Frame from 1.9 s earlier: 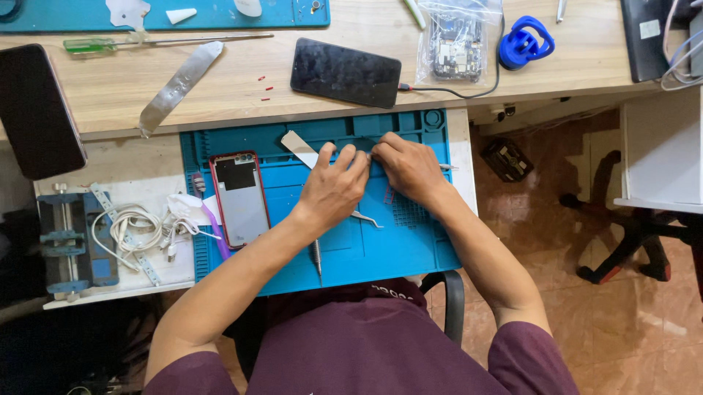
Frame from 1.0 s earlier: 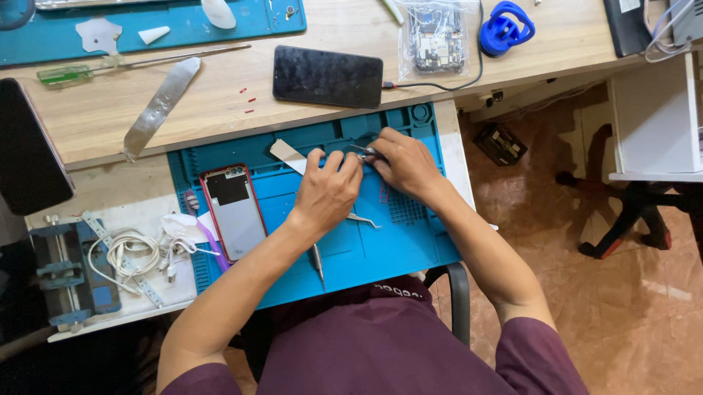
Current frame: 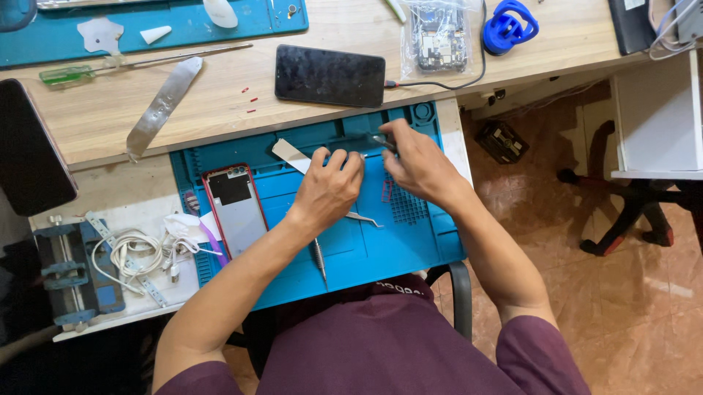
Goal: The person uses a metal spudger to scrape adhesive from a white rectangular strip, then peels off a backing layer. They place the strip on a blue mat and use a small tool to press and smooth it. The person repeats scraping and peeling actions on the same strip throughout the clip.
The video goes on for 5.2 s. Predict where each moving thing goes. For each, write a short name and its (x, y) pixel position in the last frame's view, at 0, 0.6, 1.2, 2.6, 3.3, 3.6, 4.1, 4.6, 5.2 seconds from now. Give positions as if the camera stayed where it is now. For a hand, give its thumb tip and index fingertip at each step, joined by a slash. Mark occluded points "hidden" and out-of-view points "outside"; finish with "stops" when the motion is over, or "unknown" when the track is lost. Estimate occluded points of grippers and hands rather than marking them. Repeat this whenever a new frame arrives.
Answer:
metal craft knife: (393, 149) (389, 180) (386, 187) stops
right hand: (385, 154)/(382, 134) (382, 179)/(378, 165) (377, 183)/(374, 169) stops

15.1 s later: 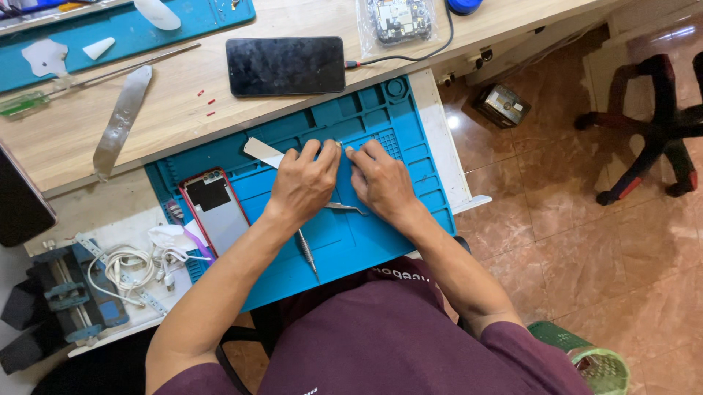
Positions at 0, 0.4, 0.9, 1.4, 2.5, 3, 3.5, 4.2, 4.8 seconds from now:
metal craft knife: (361, 171) (361, 171) (363, 171) (364, 170) (373, 159) (369, 162) (367, 166) (361, 171) (357, 172)
left hand: (333, 157)/(333, 151) (333, 159)/(332, 151) (330, 162)/(332, 152) (324, 168)/(334, 151) (336, 144)/(337, 142) (336, 145)/(338, 143) (338, 142)/(340, 143) (336, 148)/(337, 149) (338, 151)/(333, 153)
right hand: (356, 167)/(346, 156) (355, 166)/(345, 155) (357, 167)/(348, 156) (356, 165)/(349, 152) (368, 156)/(366, 138) (365, 161)/(362, 143) (360, 165)/(357, 149) (355, 170)/(352, 156) (352, 173)/(347, 157)

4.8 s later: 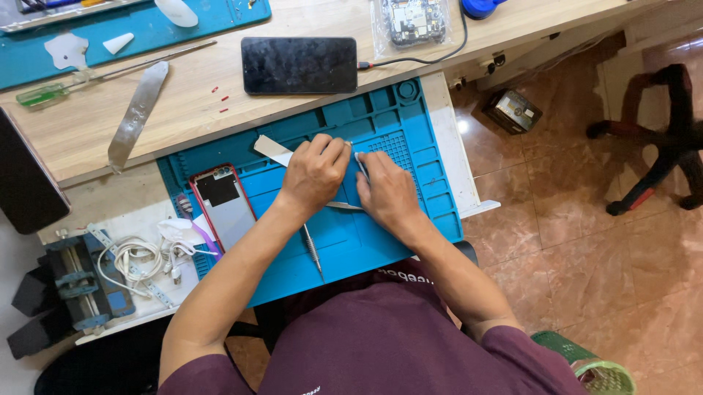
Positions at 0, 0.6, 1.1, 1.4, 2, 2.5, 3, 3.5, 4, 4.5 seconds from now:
metal craft knife: (366, 172) (367, 172) (368, 172) (368, 170) (369, 168) (371, 170) (371, 170) (383, 164) (381, 167) (374, 188)
left hand: (348, 150)/(343, 152) (344, 153)/(344, 151) (345, 153)/(344, 150) (344, 154)/(343, 151) (347, 155)/(343, 151) (346, 154)/(343, 150) (345, 153)/(343, 151) (340, 153)/(345, 148) (340, 158)/(336, 154) (323, 169)/(320, 172)
right hand: (361, 173)/(357, 157) (360, 171)/(357, 158) (361, 169)/(357, 160) (361, 166)/(356, 157) (360, 163)/(356, 155) (362, 166)/(357, 159) (361, 165)/(357, 155) (377, 162)/(375, 146) (373, 163)/(375, 146) (356, 142)/(363, 146)

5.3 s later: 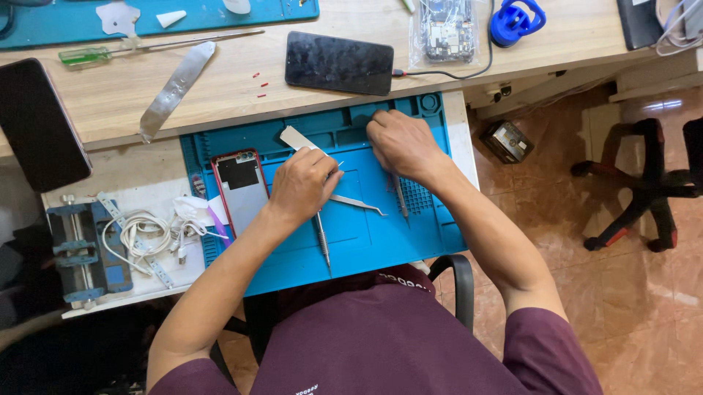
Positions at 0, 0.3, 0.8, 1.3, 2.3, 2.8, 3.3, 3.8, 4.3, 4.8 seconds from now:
tiny red phone button: (261, 95) (261, 95) (261, 95) (261, 95) (261, 95) (288, 108) (319, 122) (357, 119) (349, 132) (343, 149)
left hand: (336, 171)/(333, 173) (341, 175)/(333, 173) (338, 178)/(332, 174) (331, 181)/(329, 178) (267, 167)/(275, 163) (258, 169)/(264, 168) (303, 138)/(311, 124) (348, 127)/(355, 114) (346, 141)/(347, 122) (330, 153)/(338, 147)
right hand: (376, 140)/(380, 141) (372, 81)/(375, 81) (359, 63)/(356, 65) (358, 67)/(360, 66) (297, 116)/(295, 116) (265, 102)/(268, 110) (317, 126)/(316, 125) (363, 124)/(360, 107) (354, 135)/(369, 121) (344, 153)/(351, 136)

